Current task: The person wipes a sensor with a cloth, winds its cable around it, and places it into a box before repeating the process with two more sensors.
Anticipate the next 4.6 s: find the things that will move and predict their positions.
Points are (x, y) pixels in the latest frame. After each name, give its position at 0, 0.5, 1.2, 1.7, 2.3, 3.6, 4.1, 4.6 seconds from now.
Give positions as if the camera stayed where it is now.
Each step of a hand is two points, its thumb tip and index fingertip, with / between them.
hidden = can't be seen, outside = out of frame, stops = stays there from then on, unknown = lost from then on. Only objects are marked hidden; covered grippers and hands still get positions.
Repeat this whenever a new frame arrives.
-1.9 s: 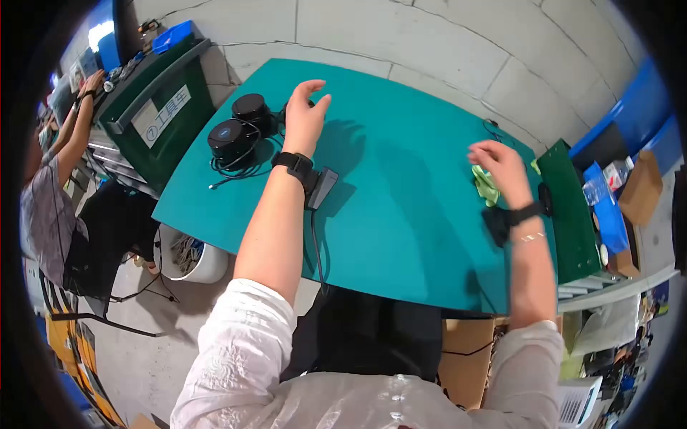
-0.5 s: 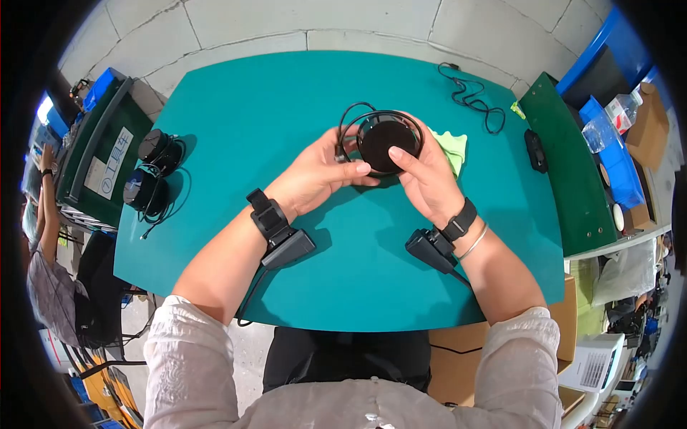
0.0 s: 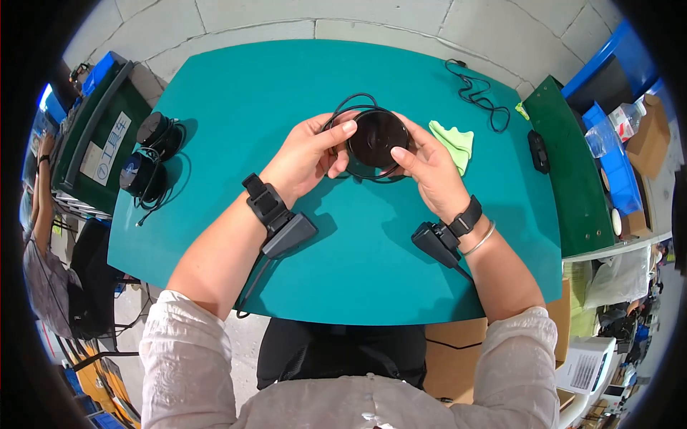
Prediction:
black round sensor with cable: (378, 139) (378, 130) (362, 124) (360, 126) (371, 150) (371, 151) (370, 160) hidden
light green cloth: (453, 145) (453, 145) (441, 143) (426, 146) (392, 113) (432, 152) (434, 150) (355, 145)
left hand: (352, 123)/(361, 123) (366, 134)/(372, 106) (328, 100)/(368, 106) (340, 110)/(361, 96) (367, 141)/(380, 115) (335, 135)/(386, 114) (335, 139)/(389, 116) (359, 143)/(370, 114)
right hand: (394, 149)/(390, 117) (409, 136)/(386, 125) (455, 125)/(434, 121) (440, 145)/(453, 154) (375, 185)/(384, 112) (446, 129)/(430, 112) (451, 128)/(434, 111) (389, 191)/(359, 153)

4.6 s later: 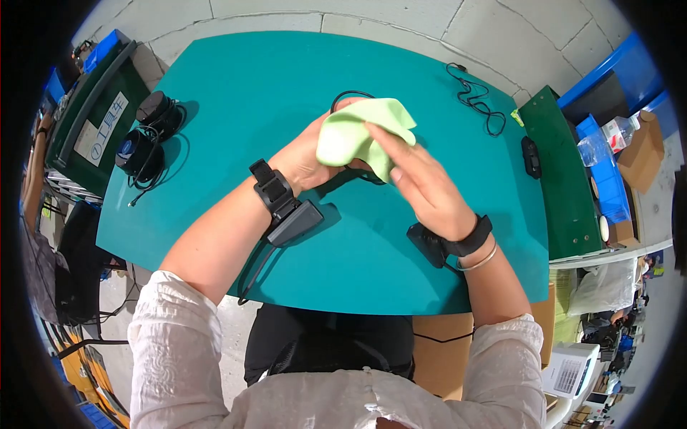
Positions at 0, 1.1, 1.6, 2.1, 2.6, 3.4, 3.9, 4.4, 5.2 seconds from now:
black round sensor with cable: hidden hidden (394, 140) (403, 148) (402, 145) (401, 155) (363, 98) (369, 113) (385, 119)
light green cloth: (363, 133) (414, 149) (415, 161) (435, 130) (432, 130) (416, 135) (380, 143) (434, 128) (403, 159)
left hand: (365, 133)/(376, 107) (382, 160)/(392, 122) (392, 177)/(396, 115) (389, 184)/(405, 114) (390, 182)/(401, 114) (391, 174)/(397, 116) (334, 89)/(370, 101) (331, 87)/(392, 116) (381, 152)/(381, 89)
right hand: (392, 180)/(366, 141) (392, 183)/(393, 136) (424, 153)/(426, 140) (465, 116)/(436, 109) (459, 119)/(431, 111) (433, 137)/(415, 119) (402, 180)/(381, 157) (468, 118)/(440, 108) (433, 130)/(406, 124)

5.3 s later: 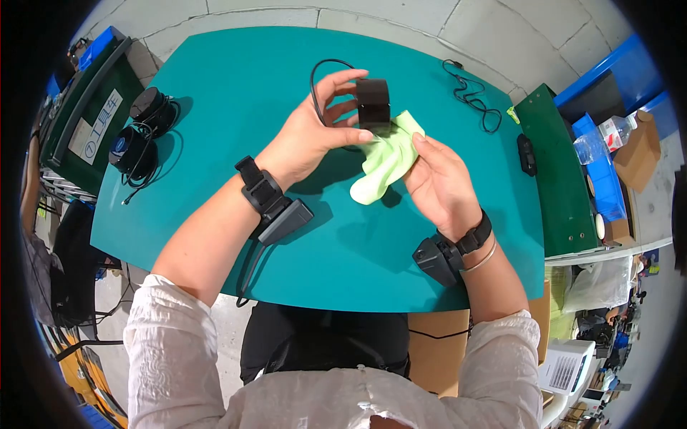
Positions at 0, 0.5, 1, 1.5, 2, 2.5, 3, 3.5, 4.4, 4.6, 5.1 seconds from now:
black round sensor with cable: (372, 104) (369, 98) (410, 114) (362, 96) (370, 100) (402, 136) (399, 133) (371, 107) (323, 83) (300, 84) (274, 60)
light green cloth: (388, 158) (377, 124) (372, 126) (381, 115) (444, 134) (448, 145) stops
left hand: (372, 140)/(367, 76) (358, 118)/(377, 96) (349, 118)/(381, 111) (340, 102)/(370, 93) (325, 82)/(379, 88) (384, 143)/(393, 103) (396, 164)/(395, 121) (343, 100)/(382, 94) (304, 69)/(321, 71) (282, 69)/(301, 70) (247, 60)/(268, 58)
right hand: (421, 131)/(393, 127) (388, 173)/(378, 118) (370, 193)/(355, 133) (398, 155)/(385, 105) (447, 127)/(454, 109) (397, 170)/(406, 105) (395, 165)/(420, 92) (417, 137)/(429, 100) (498, 110)/(486, 109) (507, 116)/(493, 113) (501, 117)/(485, 113)

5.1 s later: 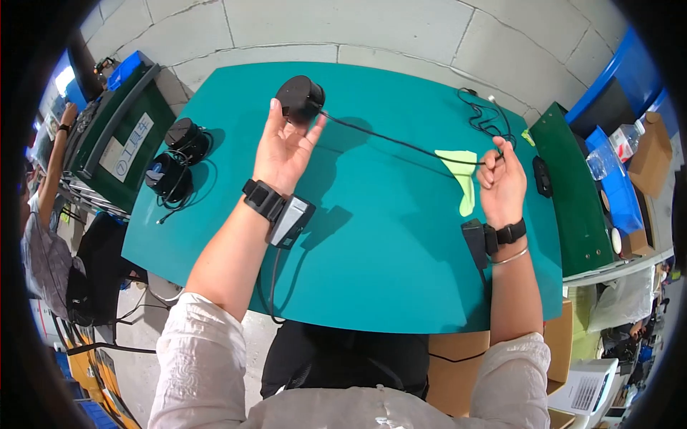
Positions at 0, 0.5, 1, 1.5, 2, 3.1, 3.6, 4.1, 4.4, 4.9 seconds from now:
black round sensor with cable: (299, 100) (343, 126) (348, 129) (370, 159) (320, 116) (389, 175) (302, 118) (339, 139) (305, 123) (396, 178)
left hand: (275, 101)/(294, 97) (327, 118)/(341, 111) (342, 130)/(345, 114) (352, 178)/(365, 132) (311, 112)/(326, 107) (386, 167)/(395, 152) (291, 107)/(302, 102) (339, 126)/(350, 116) (301, 111)/(308, 109) (357, 124)/(402, 154)
right hand: (510, 144)/(495, 141) (512, 144)/(501, 142) (534, 149)/(523, 144) (525, 144)/(513, 140) (509, 143)/(502, 131) (453, 155)/(448, 147) (422, 181)/(414, 170) (486, 148)/(479, 141) (417, 196)/(406, 183) (399, 247)/(379, 240)

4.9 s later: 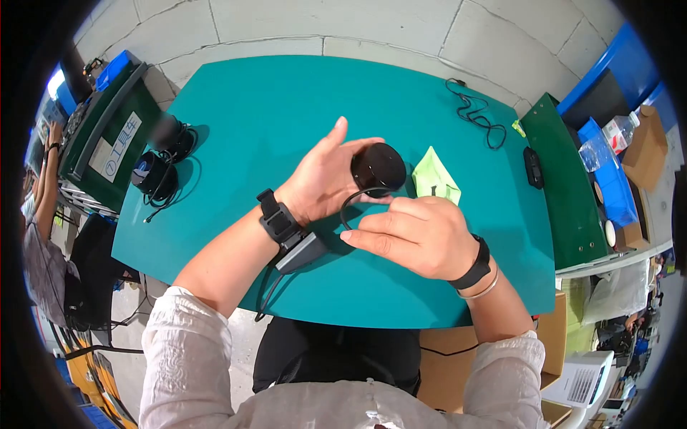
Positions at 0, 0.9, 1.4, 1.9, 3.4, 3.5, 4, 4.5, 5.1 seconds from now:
black round sensor with cable: (378, 169) (408, 224) (358, 145) (366, 160) (372, 152) (380, 164) (367, 158) (373, 180) (376, 159)
left hand: (337, 115)/(385, 144) (380, 240)/(424, 186) (343, 134)/(367, 117) (352, 143)/(378, 138) (369, 150)/(363, 115) (379, 161)/(374, 120) (370, 157)/(369, 122) (364, 184)/(387, 145) (357, 142)/(372, 126)
right hand: (380, 240)/(358, 233) (418, 181)/(404, 168) (423, 164)/(408, 154) (452, 146)/(425, 147) (388, 176)/(401, 138) (371, 189)/(404, 138) (295, 266)/(297, 228) (360, 142)/(342, 131) (410, 159)/(395, 139)

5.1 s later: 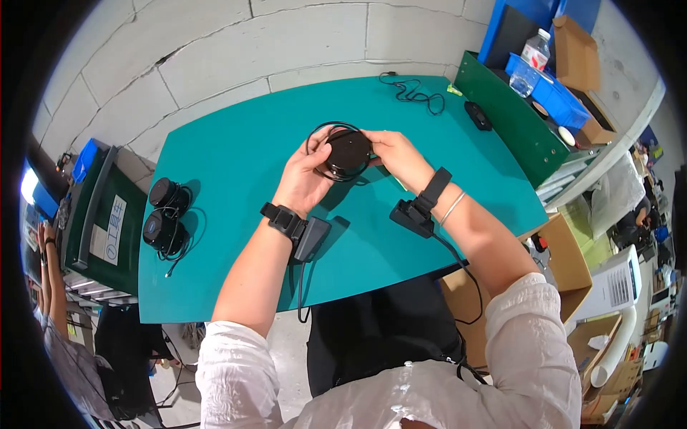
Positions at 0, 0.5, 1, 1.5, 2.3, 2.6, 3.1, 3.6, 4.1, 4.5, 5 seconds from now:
black round sensor with cable: (345, 152) (344, 151) (514, 140) (566, 294) (541, 302) (553, 288) hidden hidden hidden hidden hidden
black round sensor with cable: (165, 194) (165, 194) (165, 194) (165, 194) (165, 194) (165, 194) (165, 194) (165, 194) (166, 196) (223, 127) (351, 147)
left hand: (326, 142)/(332, 128) (341, 150)/(334, 128) (326, 155)/(337, 129) (321, 160)/(315, 145) (287, 153)/(282, 140) (307, 154)/(300, 144) (317, 151)/(327, 143) (246, 149)/(250, 142) (238, 159)/(243, 149) (251, 154)/(259, 151) (328, 137)/(343, 135)
right hand: (370, 142)/(353, 133) (339, 179)/(356, 134) (504, 160)/(526, 133) (563, 284)/(564, 290) (531, 300)/(547, 308) (548, 286)/(563, 293) (578, 214)/(579, 202) (255, 94)/(250, 82) (174, 207)/(148, 196) (226, 145)/(204, 121) (359, 171)/(338, 123)

